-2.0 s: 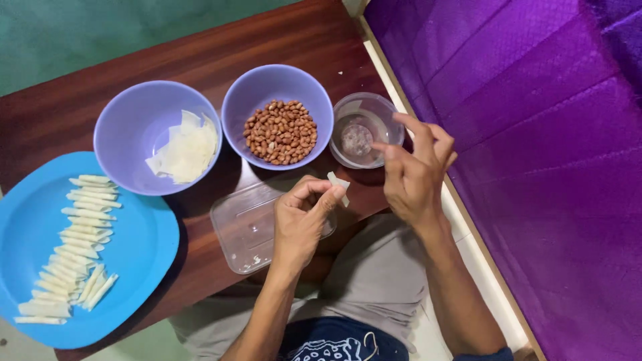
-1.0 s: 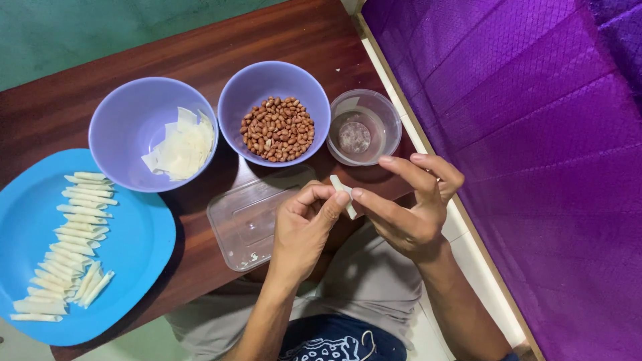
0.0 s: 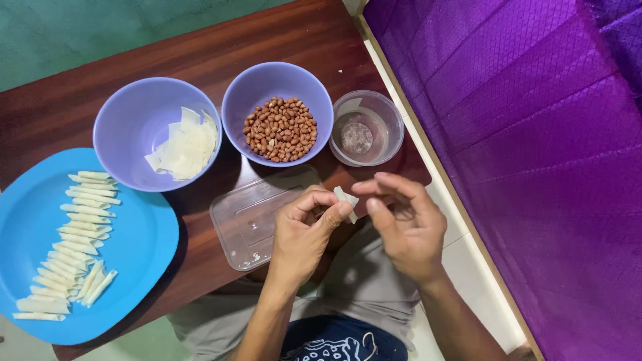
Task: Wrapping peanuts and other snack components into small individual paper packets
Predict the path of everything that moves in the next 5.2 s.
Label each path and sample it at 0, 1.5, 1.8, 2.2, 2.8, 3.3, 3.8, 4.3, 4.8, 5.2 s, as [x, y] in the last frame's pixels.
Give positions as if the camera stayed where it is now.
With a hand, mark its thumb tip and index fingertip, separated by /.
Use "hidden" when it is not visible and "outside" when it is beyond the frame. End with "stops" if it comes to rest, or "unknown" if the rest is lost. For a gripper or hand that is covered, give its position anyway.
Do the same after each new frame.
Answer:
rolled white wrapper packet: [346, 203] [265, 244] [170, 273] [93, 297] [107, 294] stops
small square white wrapper: hidden hidden hidden hidden hidden hidden hidden [184, 154] [166, 154] [253, 222]
left hand: [354, 203]/[350, 208] [252, 260]/[252, 252] [143, 294]/[132, 277] [63, 319]/[58, 314] [59, 316]/[63, 314] [107, 216]/[110, 200] [113, 209]/[116, 196] [117, 212]/[121, 199] [112, 212]/[118, 196] [241, 214]/[245, 202]
right hand: [368, 202]/[376, 177] [265, 249]/[266, 190] [161, 286]/[139, 234] [85, 295]/[31, 298] [90, 290]/[52, 283] [183, 142]/[155, 132] [189, 151]/[173, 141] [181, 152]/[181, 147] [179, 147]/[174, 142] [272, 210]/[260, 192]

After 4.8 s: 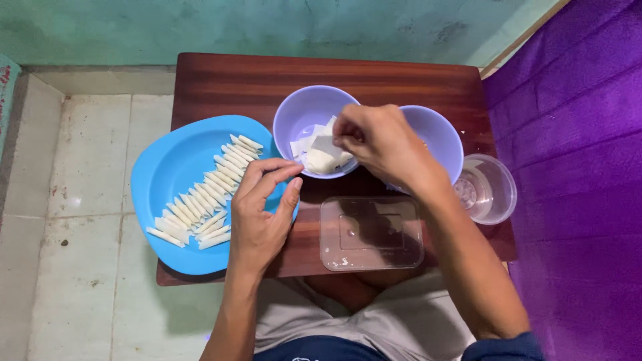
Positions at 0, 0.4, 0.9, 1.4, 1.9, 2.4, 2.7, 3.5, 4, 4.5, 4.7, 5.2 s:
small square white wrapper: [328, 146] [384, 229] [396, 236] [390, 243] [387, 240] [390, 241] [390, 243] [408, 250] [409, 252] stops
left hand: [297, 177]/[305, 166] [383, 218]/[387, 209] [383, 227]/[387, 224] [382, 238]/[378, 233] [377, 236]/[374, 233] [379, 241]/[378, 239] [383, 245]/[379, 244] [407, 246]/[407, 241] [409, 249]/[407, 248] [407, 250]/[406, 251] stops
right hand: [341, 145]/[339, 140] [399, 225]/[395, 206] [411, 235]/[414, 214] [400, 240]/[404, 220] [396, 237]/[401, 218] [398, 236]/[402, 219] [393, 241]/[401, 217] [408, 250]/[427, 225] [410, 255]/[434, 227] stops

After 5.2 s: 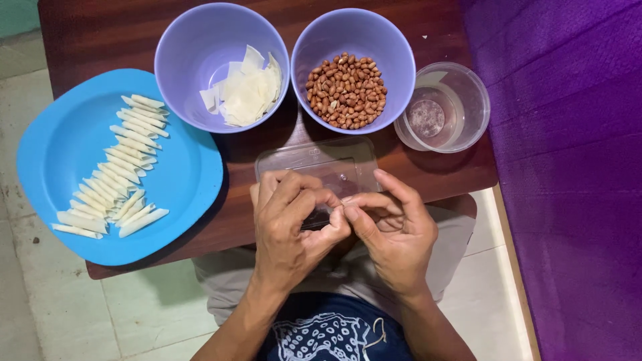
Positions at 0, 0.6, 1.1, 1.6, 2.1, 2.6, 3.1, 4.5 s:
left hand: [341, 209]/[336, 209] [342, 210]/[337, 210] [344, 212]/[339, 212] [348, 211]/[342, 213] [347, 211]/[341, 213] [346, 210]/[339, 214] [345, 209]/[338, 214] [291, 183]/[290, 190]
right hand: [351, 210]/[380, 170] [357, 208]/[382, 169] [353, 209]/[381, 169] [359, 208]/[384, 171] [356, 211]/[385, 175] [356, 208]/[381, 171] [352, 207]/[381, 168] [361, 192]/[382, 157]

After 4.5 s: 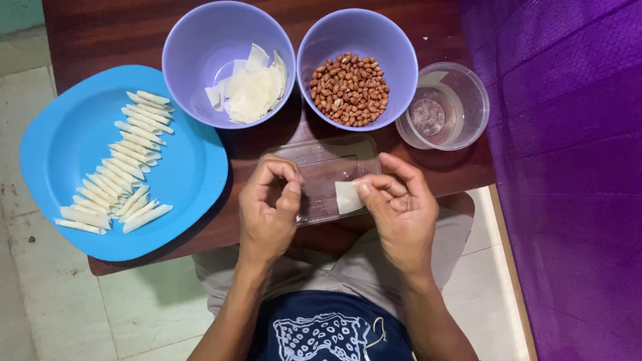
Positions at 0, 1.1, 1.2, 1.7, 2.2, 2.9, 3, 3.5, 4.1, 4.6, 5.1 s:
small square white wrapper: [349, 197] [340, 168] [324, 168] [319, 174] [325, 174] stops
left hand: [297, 178]/[296, 186] [303, 159]/[304, 147] [298, 164]/[305, 154] [308, 179]/[310, 171] [331, 131]/[337, 112] [336, 129]/[342, 120] [335, 128]/[342, 119] [369, 123]/[366, 84] [378, 84]/[382, 71] [360, 72]/[357, 85] [355, 40]/[367, 38]
right hand: [365, 188]/[385, 154] [346, 185]/[357, 151] [339, 192]/[344, 162] [326, 185]/[326, 164] [340, 117]/[326, 69] [363, 82]/[352, 78] [355, 100]/[346, 102] [416, 105]/[388, 93] [440, 110]/[415, 96] [432, 115]/[410, 101] [417, 101]/[400, 91]

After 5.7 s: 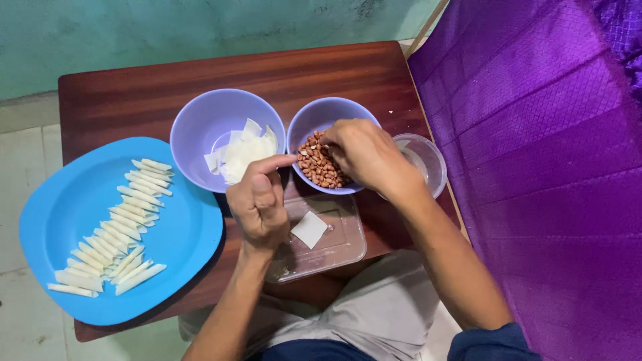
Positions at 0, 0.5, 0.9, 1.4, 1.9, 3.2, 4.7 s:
left hand: [259, 177]/[297, 161] [266, 181]/[304, 167] [268, 177]/[306, 161] [271, 194]/[305, 184] [271, 187]/[304, 176] [305, 243]/[306, 243] [310, 246]/[310, 244]
right hand: [332, 150]/[326, 149] [344, 139]/[340, 144] [328, 140]/[328, 141] [358, 155]/[354, 152] [329, 140]/[332, 140] [314, 249]/[309, 241] [318, 251]/[316, 250]

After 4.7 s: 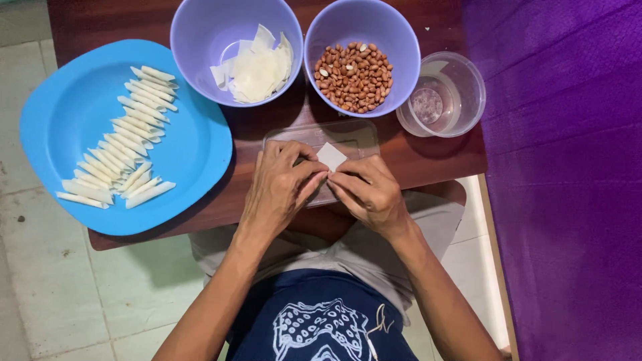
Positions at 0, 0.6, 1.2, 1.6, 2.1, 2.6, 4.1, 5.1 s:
small square white wrapper: [331, 158] [327, 154] [326, 153] [327, 154] [327, 154] [327, 152] [321, 151] [345, 175]
left hand: [324, 175]/[324, 174] [321, 173]/[325, 168] [323, 168]/[322, 168] [321, 168]/[321, 167] [321, 167]/[319, 165] [323, 164]/[322, 162] [319, 161]/[318, 146] [341, 183]/[345, 169]
right hand: [333, 181]/[330, 179] [330, 174]/[326, 170] [330, 166]/[330, 164] [331, 173]/[325, 167] [330, 169]/[328, 165] [328, 164]/[328, 160] [332, 158]/[332, 155] [349, 172]/[338, 190]

